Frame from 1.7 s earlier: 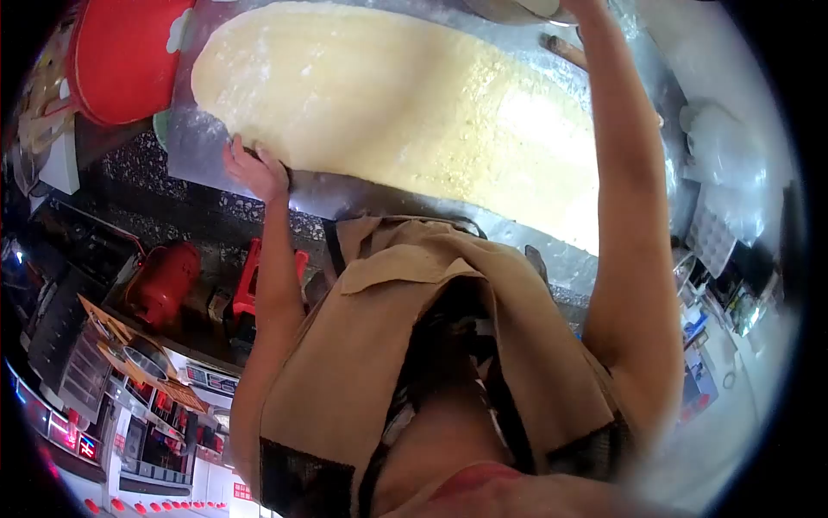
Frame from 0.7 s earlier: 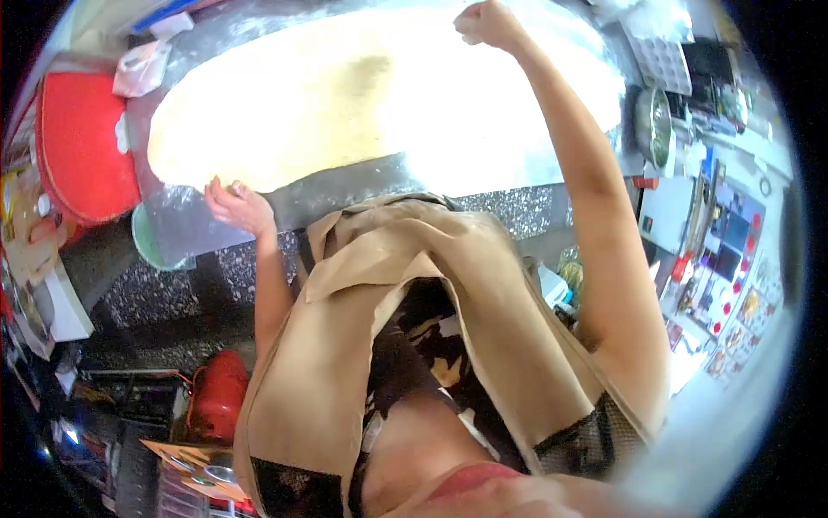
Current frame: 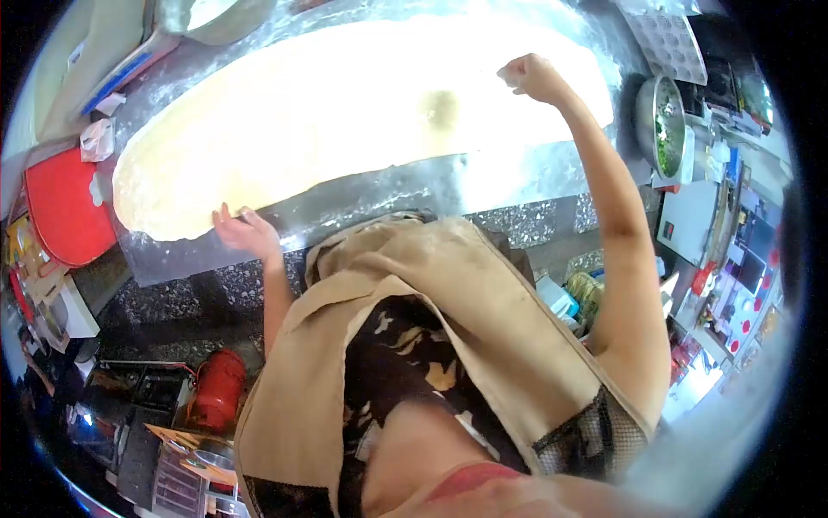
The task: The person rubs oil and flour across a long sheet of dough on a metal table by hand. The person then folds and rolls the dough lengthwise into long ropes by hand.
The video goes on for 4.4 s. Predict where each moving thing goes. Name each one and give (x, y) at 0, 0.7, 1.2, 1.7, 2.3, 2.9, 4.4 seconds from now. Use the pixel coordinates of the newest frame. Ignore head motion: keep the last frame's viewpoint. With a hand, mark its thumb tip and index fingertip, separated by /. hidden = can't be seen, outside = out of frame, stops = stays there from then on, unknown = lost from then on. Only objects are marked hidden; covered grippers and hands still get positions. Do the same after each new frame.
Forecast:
right hand: (510, 60)/(508, 54) (544, 61)/(544, 58) (205, 28)/(207, 24) unknown

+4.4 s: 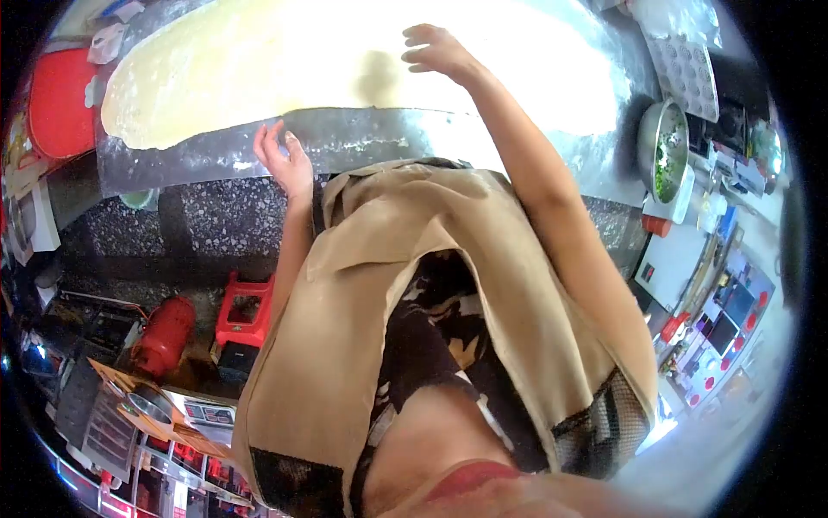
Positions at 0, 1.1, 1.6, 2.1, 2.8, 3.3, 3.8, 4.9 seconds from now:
long pale yellow dough: (369, 49) (348, 57) (348, 52) (331, 56) (350, 51) (357, 52) (357, 51) (368, 62)
left hand: (289, 135)/(280, 124) (257, 98)/(253, 92) (244, 101)/(220, 82) (147, 142)/(144, 138) (178, 120)/(172, 108) (207, 92)/(204, 83) (242, 77)/(239, 61) (343, 76)/(358, 63)
right hand: (403, 52)/(404, 41) (354, 90)/(357, 87) (318, 87)/(312, 74) (217, 100)/(208, 90) (211, 102)/(210, 91) (212, 74)/(222, 67) (261, 70)/(270, 62) (453, 81)/(458, 73)

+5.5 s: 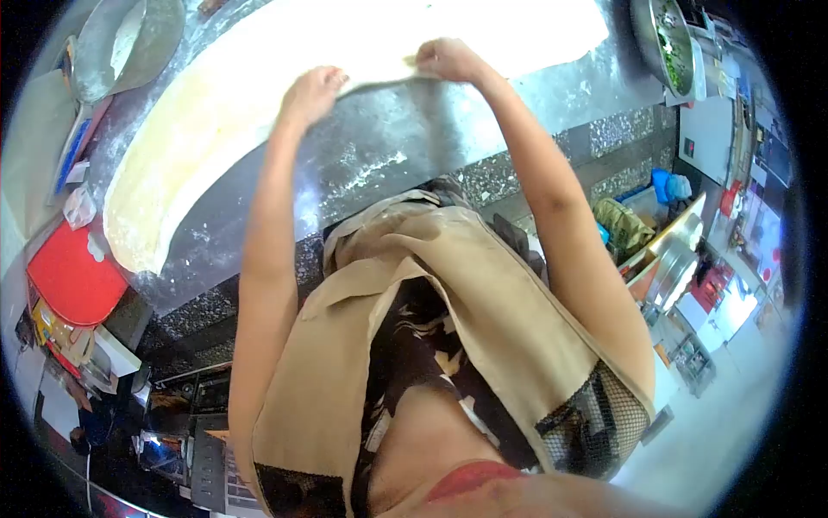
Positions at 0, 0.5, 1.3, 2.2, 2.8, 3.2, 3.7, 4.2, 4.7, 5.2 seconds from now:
long pale yellow dough: (330, 45) (401, 22) (460, 1) outside outside outside outside (450, 8) outside (391, 8)
left hand: (344, 82)/(345, 72) (467, 82)/(473, 65) (516, 44)/(516, 29) (534, 14)/outside (538, 12)/outside outside outside outside (563, 6)/outside outside
right hand: (419, 62)/(418, 58) (514, 69)/(521, 54) (587, 39)/(586, 29) (598, 15)/(595, 10) (587, 6)/(578, 0) outside outside outside outside outside

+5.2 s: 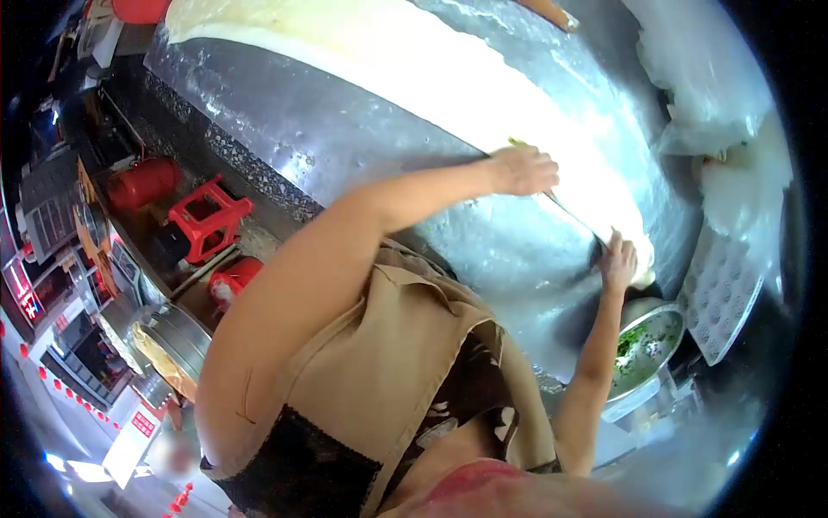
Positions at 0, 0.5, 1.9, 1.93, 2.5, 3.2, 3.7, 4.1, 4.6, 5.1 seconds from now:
long pale yellow dough: (446, 80) (433, 70) (326, 13) (319, 16) (273, 1) outside outside outside outside outside
left hand: (546, 183)/(547, 176) (529, 172)/(532, 160) (340, 31)/(344, 20) (314, 37)/(313, 23) (228, 36)/(231, 23) (188, 14)/(188, 9) outside (190, 0)/outside outside (157, 43)/(156, 37)
right hand: (599, 238)/(611, 223) (563, 190)/(573, 185) (388, 41)/(399, 39) (393, 38)/(403, 38) (279, 22)/(294, 13) outside outside outside (204, 4)/outside (172, 32)/(187, 21)

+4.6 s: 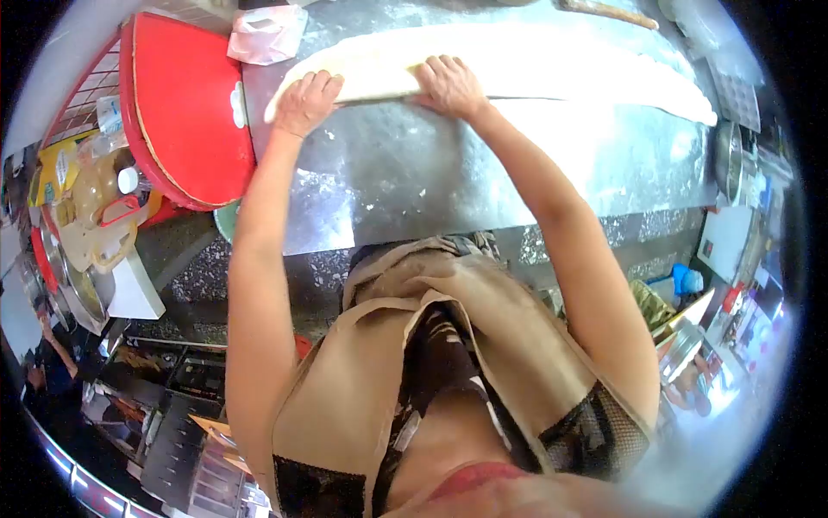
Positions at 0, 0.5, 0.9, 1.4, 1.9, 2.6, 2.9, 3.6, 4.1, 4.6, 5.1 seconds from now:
long pale yellow dough: (505, 62) (487, 83) (481, 93) (517, 79) (535, 82) (568, 77) (567, 80) (559, 67) (547, 59) (534, 56) (530, 69)
left hand: (335, 98)/(335, 78) (302, 208)/(300, 198) (271, 234)/(263, 218) (365, 173)/(343, 151) (341, 198)/(322, 169) (480, 121)/(461, 100) (475, 120)/(461, 97) (520, 70)/(504, 62) (526, 53)/(517, 47) (529, 50)/(523, 33) (530, 64)/(527, 54)
right hand: (408, 100)/(421, 70) (390, 161)/(406, 133) (349, 163)/(364, 143) (460, 135)/(467, 109) (516, 125)/(531, 98) (622, 100)/(627, 82) (640, 86)/(646, 73) (566, 73)/(574, 64) (538, 51)/(539, 39) (524, 61)/(516, 47) (540, 85)/(537, 78)

